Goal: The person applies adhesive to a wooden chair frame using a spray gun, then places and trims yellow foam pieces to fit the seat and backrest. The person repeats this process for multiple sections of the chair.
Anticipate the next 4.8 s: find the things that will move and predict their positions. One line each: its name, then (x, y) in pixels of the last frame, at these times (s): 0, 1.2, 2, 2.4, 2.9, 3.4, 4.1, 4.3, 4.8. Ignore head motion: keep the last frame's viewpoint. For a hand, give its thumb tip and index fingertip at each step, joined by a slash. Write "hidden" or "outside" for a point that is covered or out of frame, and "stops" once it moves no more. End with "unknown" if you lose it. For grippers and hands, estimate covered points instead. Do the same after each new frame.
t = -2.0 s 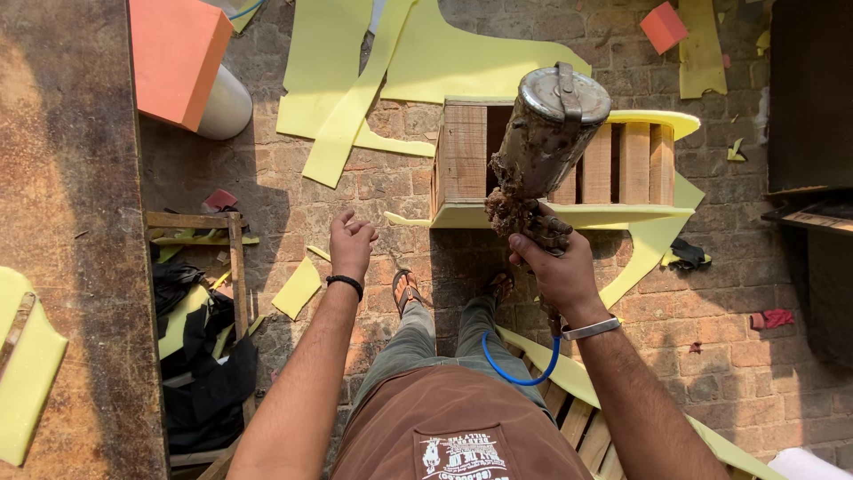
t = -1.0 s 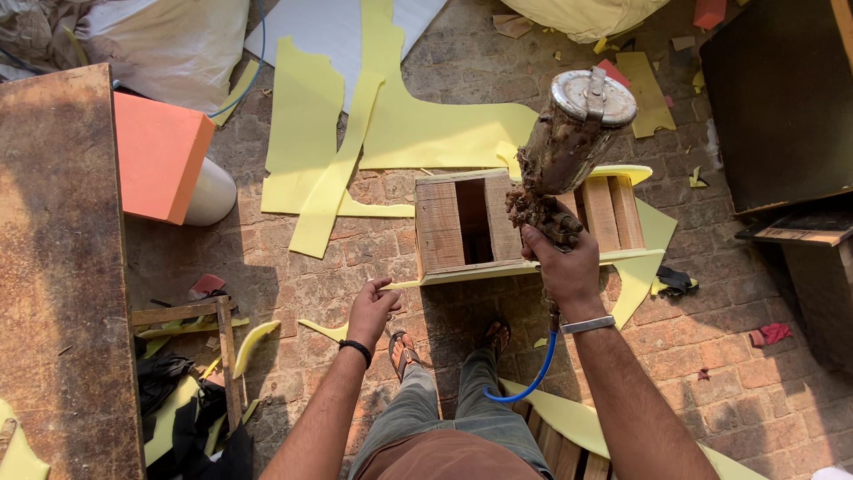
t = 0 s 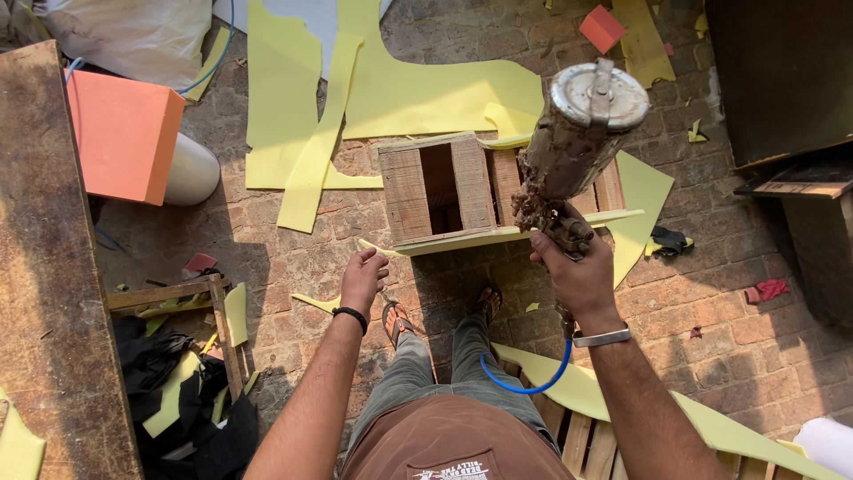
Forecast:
metal adhesive spray gun with blue hose: (573, 157) (589, 172) (605, 184) (720, 332) outside outside (752, 464) (765, 466) outside
left hand: (379, 257)/(374, 251) (407, 281)/(409, 279) (429, 276)/(425, 273) (432, 281)/(436, 279) (494, 340)/(497, 338) (546, 419)/(543, 408) (517, 447)/(511, 431) (515, 448)/(506, 432) (444, 448)/(437, 430)
right hand: (538, 239)/(552, 206) (559, 251)/(560, 230) (555, 260)/(559, 232) (615, 356)/(618, 338) outside outside (681, 451)/(687, 453) (697, 456)/(720, 471) (612, 418)/(639, 410)

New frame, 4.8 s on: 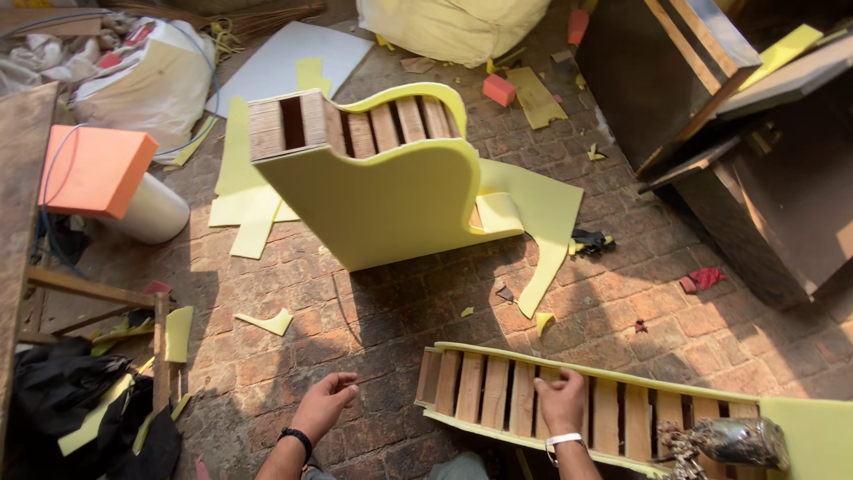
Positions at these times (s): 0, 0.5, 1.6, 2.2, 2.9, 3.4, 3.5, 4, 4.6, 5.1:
squarish yellow foam sheet: outside outside outside outside (29, 328) (230, 220) (254, 197) (311, 154) (325, 125) (320, 110)
left hand: (352, 388)/(352, 381) (99, 387)/(94, 385) outside outside outside (223, 191)/(230, 197) (245, 177)/(252, 184) (301, 134)/(304, 135) stops
right hand: (534, 379)/(563, 371) (306, 404)/(314, 382) (158, 463)/(179, 438) outside (108, 306)/(107, 298) (322, 214)/(332, 206) (341, 201)/(355, 191) (376, 178)/(378, 168) (366, 180)/(367, 173) (357, 168)/(361, 146)

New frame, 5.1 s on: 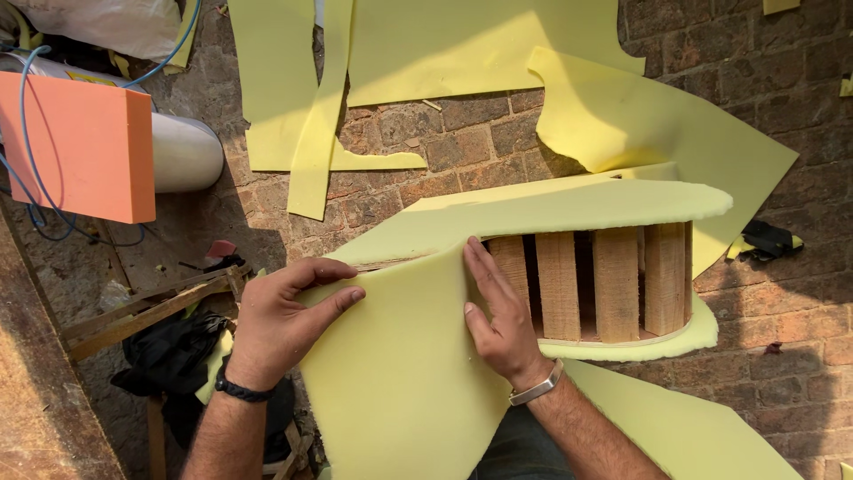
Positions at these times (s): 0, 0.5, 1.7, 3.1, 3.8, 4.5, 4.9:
squarish yellow foam sheet: (400, 360) (405, 365) (420, 390) (402, 363) (395, 355) (393, 360) (395, 378)
left hand: (356, 294)/(348, 272) (367, 285)/(346, 266) (343, 288)/(323, 265) (440, 325)/(400, 272) (412, 348)/(381, 297) (407, 344)/(380, 288) (385, 284)/(340, 227)
right hand: (467, 310)/(470, 243) (442, 318)/(460, 262) (348, 357)/(351, 300) (434, 407)/(481, 345) (429, 384)/(492, 320) (408, 293)/(470, 218) (415, 298)/(471, 220)

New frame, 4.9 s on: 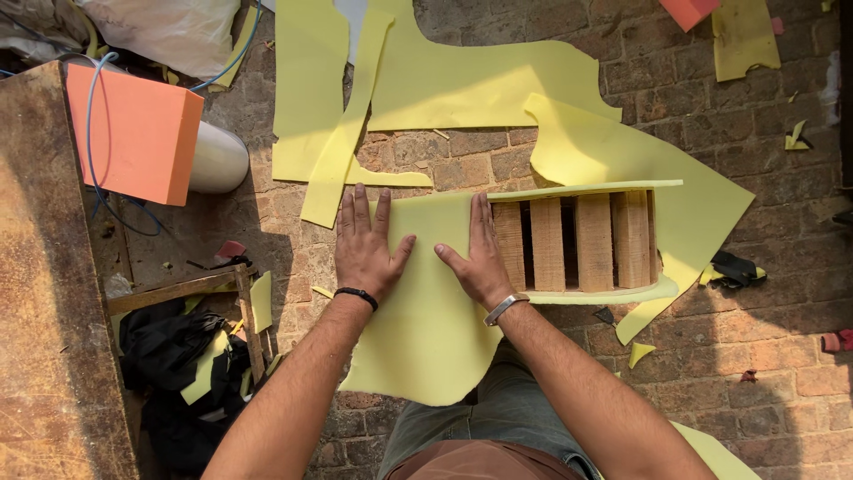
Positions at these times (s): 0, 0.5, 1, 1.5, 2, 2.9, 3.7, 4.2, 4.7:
squarish yellow foam sheet: (420, 291) (409, 298) (413, 302) (408, 300) (410, 274) (544, 321) stops
long flat metal cutting blade: hidden hidden hidden hidden outside outside outside outside (195, 428)
left hand: (411, 234)/(383, 187) (405, 245)/(377, 194) (405, 246)/(377, 197) (400, 241)/(377, 198) (398, 284)/(373, 249) (196, 441)/(192, 440) (204, 450)/(211, 441) (367, 453)/(380, 443) (387, 260)/(399, 259)
right hand: (434, 244)/(478, 190) (415, 255)/(448, 191) (421, 249)/(464, 185) (402, 275)/(408, 220) (405, 301)/(395, 258) (371, 470)/(363, 438) outside/(239, 477) (355, 448)/(358, 429) (435, 339)/(456, 296)

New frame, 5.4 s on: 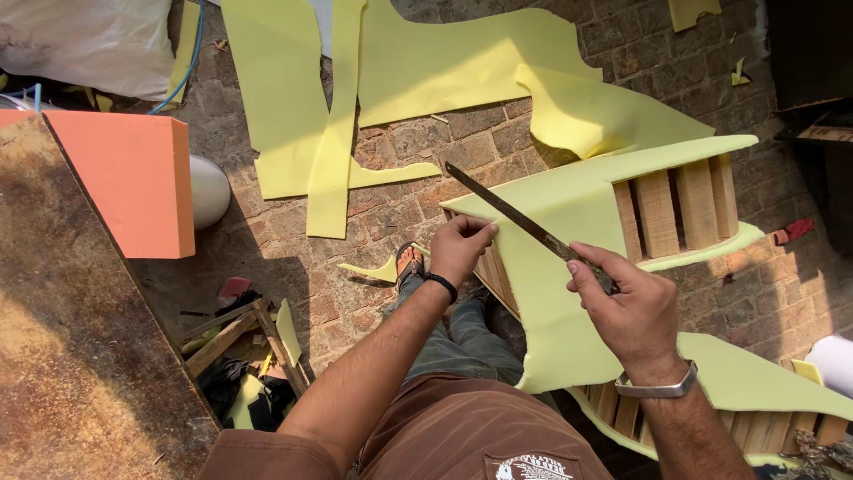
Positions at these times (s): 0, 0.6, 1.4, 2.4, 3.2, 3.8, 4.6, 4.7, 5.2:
squarish yellow foam sheet: (566, 273) (574, 279) (574, 279) (574, 279) (557, 342) (568, 394) (587, 394) stops
long flat metal cutting blade: (520, 220) (505, 232) (579, 323) outside outside outside outside outside outside
thin yellow foam strip: hidden hidden (480, 242) (395, 267) (339, 326) stops
left hand: (494, 227)/(490, 228) (491, 223)/(491, 227) (460, 228)/(461, 231) (367, 344)/(370, 341) (515, 376)/(499, 363) (518, 434)/(516, 424) (547, 428)/(542, 418) stops
right hand: (574, 266)/(577, 243) (521, 243)/(522, 235) (571, 303)/(569, 299) (550, 363)/(547, 353) (605, 423)/(592, 407) outside outside outside outside

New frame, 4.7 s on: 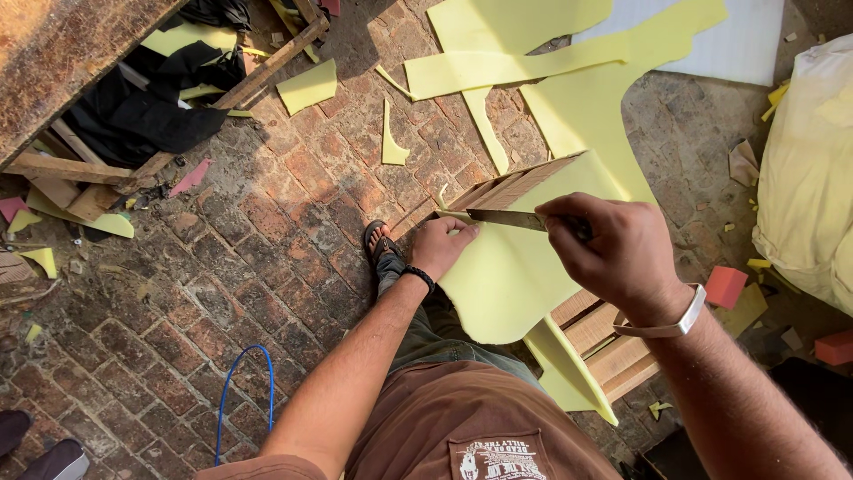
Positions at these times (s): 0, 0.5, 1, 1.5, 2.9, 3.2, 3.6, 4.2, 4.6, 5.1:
squarish yellow foam sheet: (530, 251) (522, 252) (525, 249) (516, 220) (505, 208) (503, 207) (501, 204) (534, 184) (554, 183) (554, 183)
long flat metal cutting blade: (520, 220) (505, 215) (515, 232) (538, 214) (532, 245) (525, 253) (526, 254) (523, 264) (532, 264) (558, 280)
left hand: (477, 229)/(468, 234) (476, 227)/(469, 234) (462, 226)/(438, 212) (458, 255)/(453, 245) (435, 244)/(428, 235) (432, 244)/(423, 234) (434, 241)/(423, 230) (430, 237)/(418, 229) (430, 236)/(416, 225) (422, 229)/(408, 222)
right hand: (555, 226)/(551, 213) (531, 217)/(526, 210) (543, 221)/(534, 214) (552, 202)/(550, 198) (556, 236)/(551, 234) (543, 242)/(535, 242) (544, 245)/(540, 241) (542, 254)/(534, 253) (550, 265)/(543, 260) (585, 281)/(580, 273)

